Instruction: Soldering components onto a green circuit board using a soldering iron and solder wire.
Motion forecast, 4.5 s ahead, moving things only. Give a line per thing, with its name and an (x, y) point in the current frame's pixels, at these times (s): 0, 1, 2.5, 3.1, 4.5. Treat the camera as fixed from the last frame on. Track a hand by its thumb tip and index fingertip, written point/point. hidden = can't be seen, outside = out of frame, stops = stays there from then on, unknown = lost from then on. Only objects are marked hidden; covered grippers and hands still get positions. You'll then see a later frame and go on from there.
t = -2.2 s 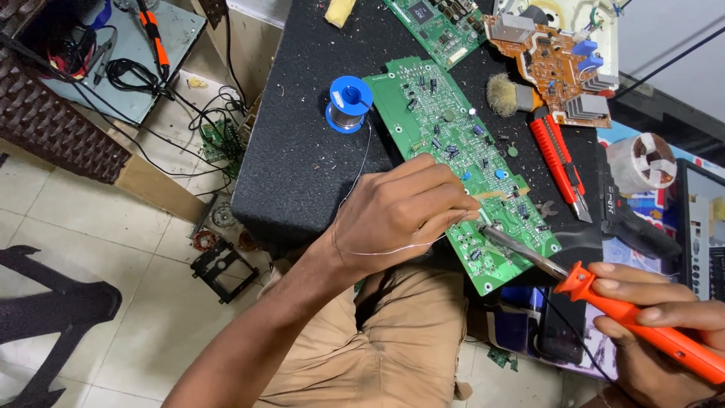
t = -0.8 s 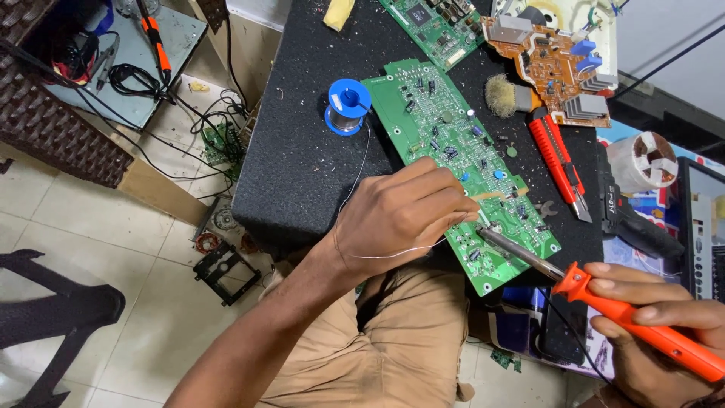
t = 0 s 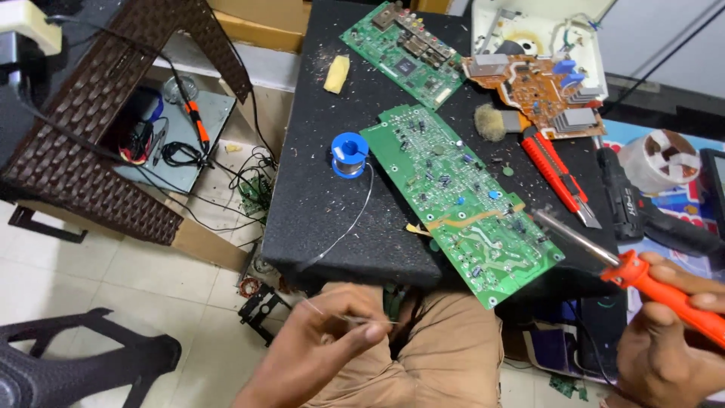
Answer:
orange-handled soldering iron: (646, 281) (690, 313) (614, 301) (602, 299) outside
thin silver solder wire: (323, 254) (398, 194) (398, 187) (352, 241) (382, 242)
left hand: (385, 334)/(382, 341) (437, 250)/(417, 253) (479, 243)/(491, 234) (469, 241)/(477, 232) (471, 219)/(476, 208)
right hand: (665, 306)/(697, 294) (693, 346)/outside (606, 327)/(665, 314) (602, 322)/(649, 303) outside

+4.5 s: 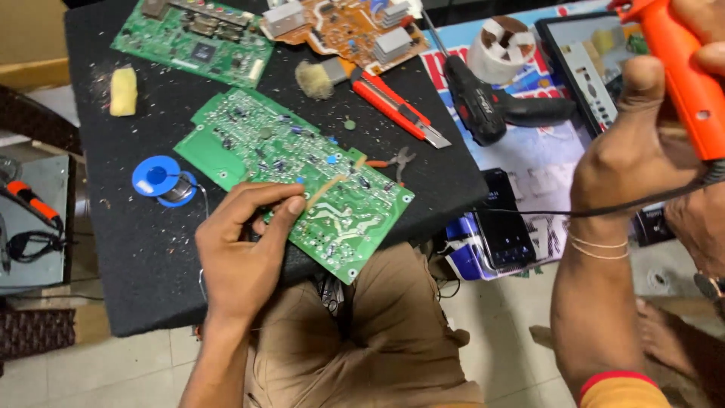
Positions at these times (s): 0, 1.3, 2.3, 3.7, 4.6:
orange-handled soldering iron: (677, 57) (643, 112) (444, 191) (412, 192) (425, 184)
thin silver solder wire: (202, 278) (201, 258) (194, 272) (192, 276) (190, 280)
left hand: (300, 204)/(299, 191) (274, 228)/(268, 219) (288, 216)/(285, 201) (281, 220)/(281, 205) (277, 223)/(276, 210)
right hand: (652, 56)/(693, 43) (697, 151)/(665, 106) (457, 194)/(486, 160) (429, 192)/(431, 156) (431, 194)/(421, 166)

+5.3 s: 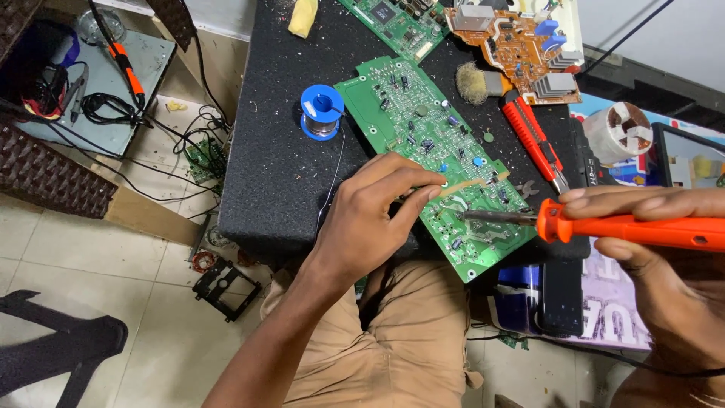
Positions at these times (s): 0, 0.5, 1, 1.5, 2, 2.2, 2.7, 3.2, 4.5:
orange-handled soldering iron: (594, 226) (599, 218) (595, 215) (588, 209) (594, 214) (589, 216) (593, 219) (601, 218) (592, 227)
right hand: (605, 236)/(631, 203) (610, 226)/(656, 206) (611, 222)/(651, 200) (593, 223)/(582, 191) (602, 230)/(592, 197) (601, 227)/(595, 198) (613, 230)/(644, 197) (622, 228)/(652, 195) (611, 237)/(648, 211)

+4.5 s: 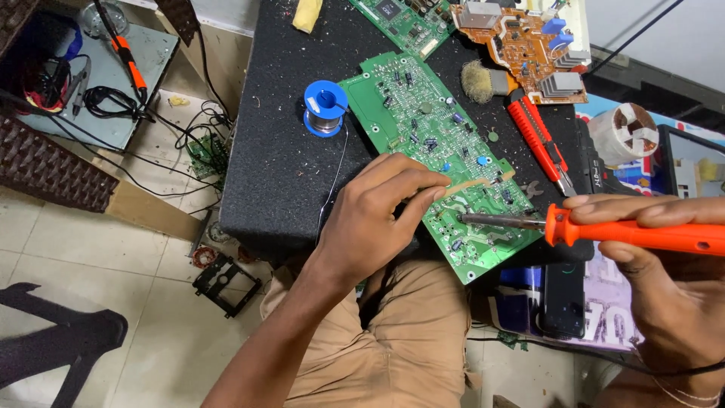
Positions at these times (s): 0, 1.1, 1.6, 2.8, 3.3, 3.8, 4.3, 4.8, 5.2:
right hand: (617, 239)/(656, 214) (607, 242)/(658, 224) (614, 252)/(659, 234) (606, 255)/(652, 240) (602, 240)/(642, 218) (602, 241)/(634, 211) (595, 235)/(640, 205) (608, 238)/(639, 207) (606, 246)/(646, 225)

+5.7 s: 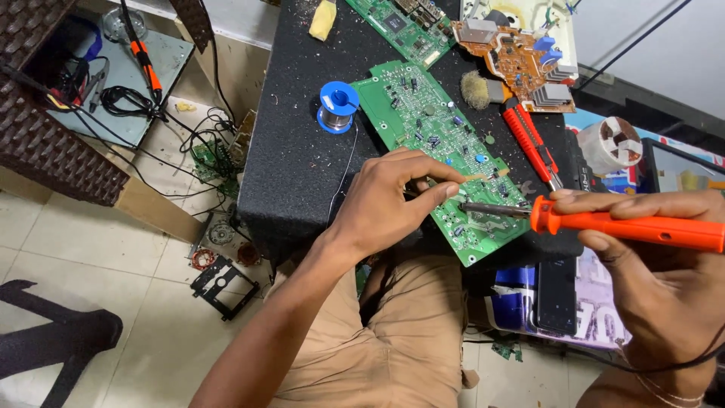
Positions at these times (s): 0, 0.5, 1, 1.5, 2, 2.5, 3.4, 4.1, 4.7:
orange-handled soldering iron: (587, 221) (591, 222) (590, 228) (594, 226) (595, 228) (609, 235) (614, 242) (617, 242) (610, 237)
left hand: (448, 192)/(461, 179) (449, 196)/(465, 183) (449, 201)/(462, 189) (454, 200)/(465, 187) (456, 202)/(467, 191) (458, 204)/(470, 195) (461, 201)/(476, 191) (467, 197)/(478, 187) (460, 190)/(468, 181)
right hand: (594, 227)/(633, 211) (593, 228)/(642, 212) (592, 236)/(644, 221) (594, 233)/(648, 218) (595, 239)/(651, 223) (609, 244)/(666, 232) (611, 251)/(674, 241) (614, 251)/(678, 244) (603, 250)/(667, 234)

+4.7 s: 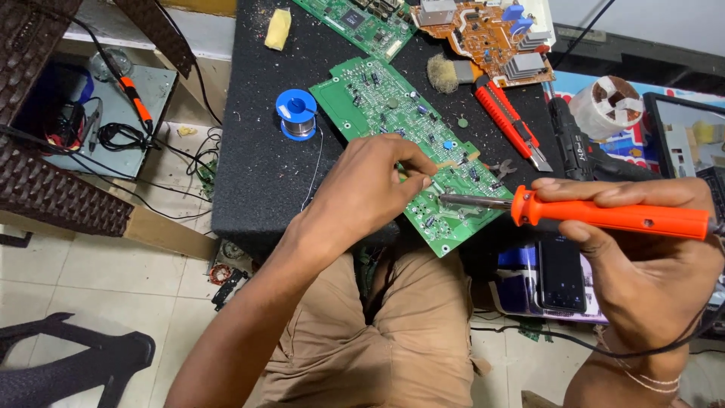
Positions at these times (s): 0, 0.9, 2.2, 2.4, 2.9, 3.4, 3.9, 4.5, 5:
orange-handled soldering iron: (569, 211) (590, 212) (550, 204) (552, 204) (545, 204) stops
left hand: (419, 182)/(428, 171) (418, 181)/(419, 187) (405, 182)/(416, 176) (406, 183)/(417, 177) (403, 184)/(413, 178) (402, 185)/(412, 180) (402, 184)/(408, 179) (405, 182)/(409, 177) (408, 187)/(419, 180)
right hand: (564, 225)/(623, 201) (598, 222)/(652, 206) (545, 216)/(598, 190) (550, 215)/(601, 189) (545, 217)/(594, 189) (548, 215)/(588, 187) (547, 218)/(586, 191) (543, 220)/(588, 197) (547, 218)/(595, 195)

